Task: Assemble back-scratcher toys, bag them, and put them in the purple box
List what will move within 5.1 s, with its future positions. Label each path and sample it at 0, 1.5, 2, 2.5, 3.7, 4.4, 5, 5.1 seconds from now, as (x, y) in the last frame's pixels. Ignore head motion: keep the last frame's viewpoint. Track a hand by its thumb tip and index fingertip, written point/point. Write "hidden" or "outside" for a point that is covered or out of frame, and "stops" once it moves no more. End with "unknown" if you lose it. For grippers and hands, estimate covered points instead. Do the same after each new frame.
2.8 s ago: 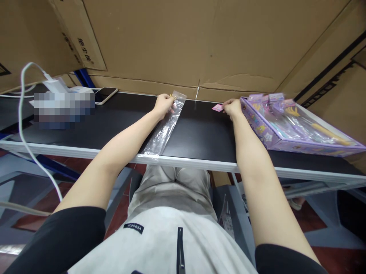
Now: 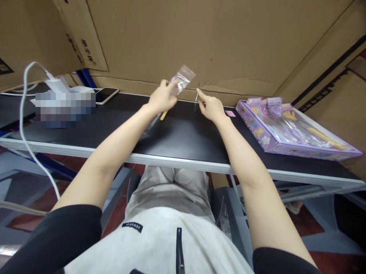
clear plastic bag: (168, 99) hidden hidden (105, 105) (109, 104) stops
small pink label card: hidden hidden hidden hidden (251, 102) (252, 99) (253, 97) (257, 93)
right hand: (200, 104)/(197, 89) (197, 116)/(192, 110) (197, 117)/(192, 111) (197, 117)/(192, 111) (202, 104)/(196, 101) unknown

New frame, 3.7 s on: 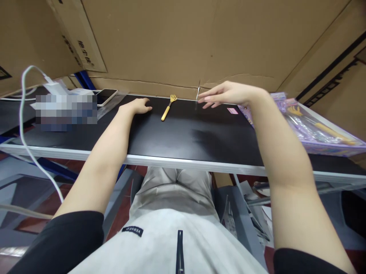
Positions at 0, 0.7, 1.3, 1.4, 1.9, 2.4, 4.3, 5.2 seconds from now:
clear plastic bag: hidden hidden (264, 111) (265, 109) (271, 89) (255, 58) hidden (209, 94)
small pink label card: (255, 98) (255, 95) (256, 93) (260, 89) (268, 50) (299, 1) hidden (238, 78)
yellow back-scratcher toy: hidden hidden (263, 111) (265, 109) (270, 89) (251, 61) hidden (205, 95)
left hand: (150, 108)/(148, 100) (151, 109)/(149, 105) (152, 111)/(150, 105) (153, 111)/(150, 105) (156, 104)/(157, 101) (189, 111)/(188, 108) (194, 115)/(193, 117) (193, 105)/(186, 111)

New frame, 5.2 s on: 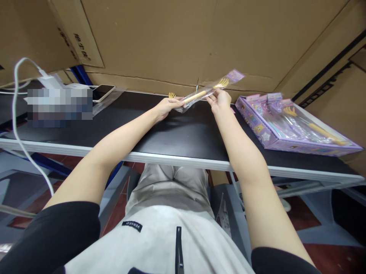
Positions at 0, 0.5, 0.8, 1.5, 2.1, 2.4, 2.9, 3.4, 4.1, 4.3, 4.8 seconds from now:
clear plastic bag: (207, 92) (207, 92) (206, 94) (206, 98) (218, 94) (227, 98) (225, 99) (224, 100) (220, 100) (218, 100) (192, 117)
small pink label card: (235, 76) (235, 77) (233, 79) (234, 89) (248, 85) (256, 96) (255, 94) (254, 91) (251, 92) (249, 92) (200, 93)
yellow back-scratcher toy: (203, 93) (203, 93) (202, 95) (198, 98) (191, 101) (174, 98) (150, 92) (157, 95) (166, 104) stops
left hand: (190, 103)/(184, 108) (188, 106)/(186, 109) (186, 105)/(185, 108) (180, 101)/(179, 104) (181, 109)/(176, 109) (173, 98)/(168, 97) (157, 94)/(152, 91) (161, 95)/(157, 93) (167, 108)/(163, 109) (169, 110)/(164, 110) (174, 98)/(172, 103)
right hand: (214, 81)/(216, 87) (214, 85)/(217, 90) (212, 86)/(215, 90) (220, 86)/(220, 92) (227, 90)/(228, 89) (241, 96)/(240, 90) (240, 96)/(240, 91) (238, 95)/(239, 91) (235, 94)/(235, 91) (233, 93)/(234, 91) (198, 98)/(200, 95)

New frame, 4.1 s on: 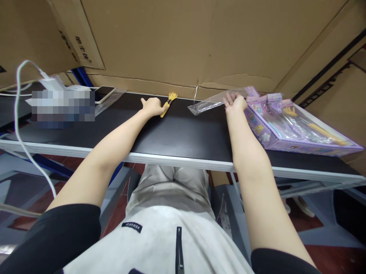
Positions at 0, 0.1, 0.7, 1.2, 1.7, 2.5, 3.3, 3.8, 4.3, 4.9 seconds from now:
clear plastic bag: (220, 100) (218, 101) (192, 117) (174, 126) (168, 128) (161, 127) (160, 123) stops
small pink label card: (251, 92) (249, 93) (200, 93) (178, 92) (180, 95) (182, 97) (233, 101) hidden hidden (227, 109)
left hand: (168, 109)/(163, 110) (169, 111)/(164, 111) (174, 99)/(172, 104) (174, 100)/(172, 101) (177, 101)/(175, 101) (175, 101)/(175, 103) (168, 100)/(167, 100) (166, 99)/(164, 99) stops
right hand: (235, 95)/(235, 91) (233, 94)/(234, 92) (198, 99)/(200, 96) (179, 105)/(185, 100) (181, 104)/(184, 101) (185, 94)/(189, 98) (238, 103)/(239, 98) unknown

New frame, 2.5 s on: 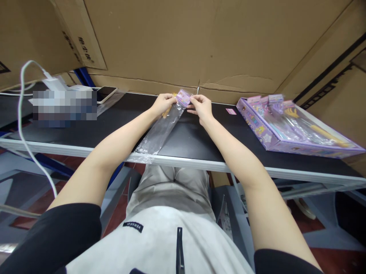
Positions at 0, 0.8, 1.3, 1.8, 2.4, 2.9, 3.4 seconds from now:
clear plastic bag: (162, 128) (162, 123) (161, 123) (161, 123) (161, 124) (161, 123) (163, 120)
small pink label card: (184, 97) (234, 102) hidden hidden (228, 109) stops
left hand: (177, 101)/(176, 103) (169, 100)/(168, 101) (167, 99)/(166, 99) (168, 100)/(167, 99) (169, 100)/(166, 99) (168, 101)/(166, 99) (166, 93)/(165, 97)
right hand: (187, 95)/(190, 98) (239, 104)/(240, 99) unknown

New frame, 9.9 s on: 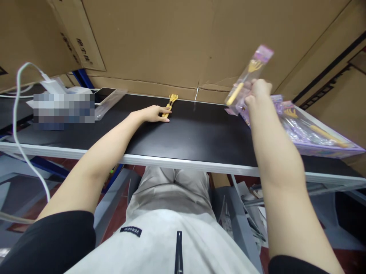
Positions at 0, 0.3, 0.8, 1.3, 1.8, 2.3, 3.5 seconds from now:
clear plastic bag with pink label: hidden (209, 95) (199, 101) (206, 99) (207, 105) (229, 99) (222, 103)
yellow back-scratcher toy: hidden (206, 97) (196, 103) (197, 102) (188, 104) (165, 93) (163, 105)
left hand: (171, 122)/(172, 115) (172, 123)/(173, 115) (186, 116)/(180, 117) (179, 117)/(176, 118) (171, 109)/(171, 110) (158, 96)/(156, 98) (165, 108)/(163, 107)

